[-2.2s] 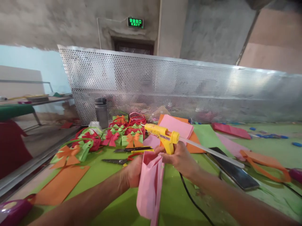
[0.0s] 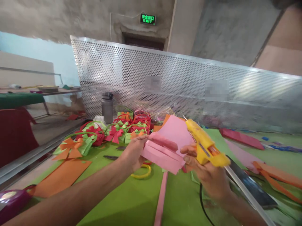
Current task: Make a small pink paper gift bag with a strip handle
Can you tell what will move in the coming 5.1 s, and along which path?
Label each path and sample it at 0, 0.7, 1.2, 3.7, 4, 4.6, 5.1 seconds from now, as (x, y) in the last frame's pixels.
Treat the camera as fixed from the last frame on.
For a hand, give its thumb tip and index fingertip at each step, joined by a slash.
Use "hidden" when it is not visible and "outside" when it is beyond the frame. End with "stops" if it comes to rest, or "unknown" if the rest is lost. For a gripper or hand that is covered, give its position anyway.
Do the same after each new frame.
pink paper gift bag: (163, 154) (174, 167) (166, 173) (156, 158) stops
yellow hot glue gun: (206, 144) (191, 141) (191, 143) (183, 164) stops
right hand: (186, 155)/(185, 152) (184, 153)/(185, 152) (180, 155)/(179, 152) (195, 176)/(191, 177) (194, 175)/(191, 177) unknown

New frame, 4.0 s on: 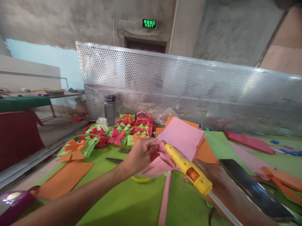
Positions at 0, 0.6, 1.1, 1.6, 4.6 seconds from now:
yellow hot glue gun: (187, 168) (187, 169) (186, 170) (186, 170) (215, 194)
long pink paper strip: (166, 198) (166, 198) (166, 198) (166, 198) (155, 211)

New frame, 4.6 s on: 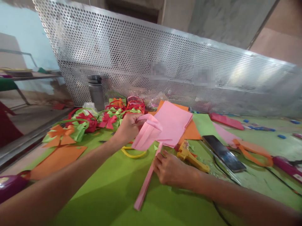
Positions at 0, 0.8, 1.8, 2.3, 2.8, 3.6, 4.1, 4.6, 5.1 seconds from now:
pink paper gift bag: hidden (151, 168) (157, 169) (159, 162) (161, 164) stops
long pink paper strip: (148, 177) (174, 149) (201, 134) (233, 118) (235, 137) (235, 140) (233, 145) (232, 151) (230, 152)
right hand: (158, 169)/(156, 166) (180, 136)/(177, 132) (176, 150)/(176, 147) (186, 130)/(190, 131) (179, 140)/(179, 140) (177, 137)/(175, 144) (173, 138)/(174, 142) stops

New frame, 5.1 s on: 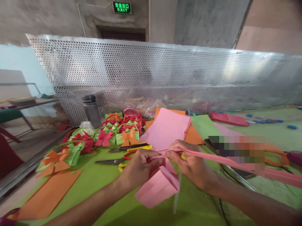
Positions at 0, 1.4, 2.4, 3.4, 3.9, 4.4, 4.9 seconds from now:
pink paper gift bag: (158, 184) (162, 177) (162, 177) (162, 179) (162, 179) (159, 179) (158, 181)
long pink paper strip: (229, 162) (217, 133) (210, 127) (157, 137) (152, 142) (144, 149) (154, 154)
left hand: (167, 159)/(155, 170) (161, 160)/(164, 165) (161, 160)/(163, 166) (164, 161)/(164, 168) (162, 160)/(163, 163) (159, 159)/(162, 163) (159, 157)/(160, 165)
right hand: (168, 152)/(170, 156) (165, 158)/(165, 161) (163, 157)/(162, 158) (163, 157)/(170, 163) (164, 155)/(165, 159) (163, 158)/(163, 163) (165, 153)/(163, 160)

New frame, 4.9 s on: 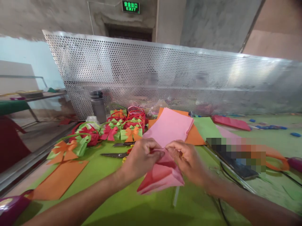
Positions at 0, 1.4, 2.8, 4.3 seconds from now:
pink paper gift bag: (161, 174) (161, 174) (165, 148) (149, 143)
yellow hot glue gun: hidden hidden (185, 167) (197, 168)
long pink paper strip: (158, 149) hidden (141, 124) (141, 122)
left hand: (163, 152)/(163, 159) (162, 154)/(159, 163) (154, 136)/(159, 127) (147, 131)/(146, 129)
right hand: (169, 148)/(166, 156) (168, 152)/(171, 162) (178, 141)/(178, 147) (189, 161)/(188, 157)

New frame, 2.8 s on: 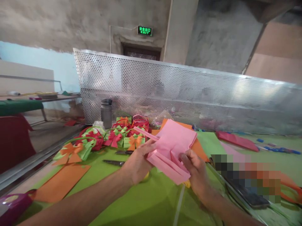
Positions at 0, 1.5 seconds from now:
pink paper gift bag: (168, 160) (153, 153)
yellow hot glue gun: (187, 183) (201, 187)
left hand: (159, 147)/(163, 138) (151, 142)/(151, 139)
right hand: (181, 154)/(181, 161) (192, 178)/(191, 173)

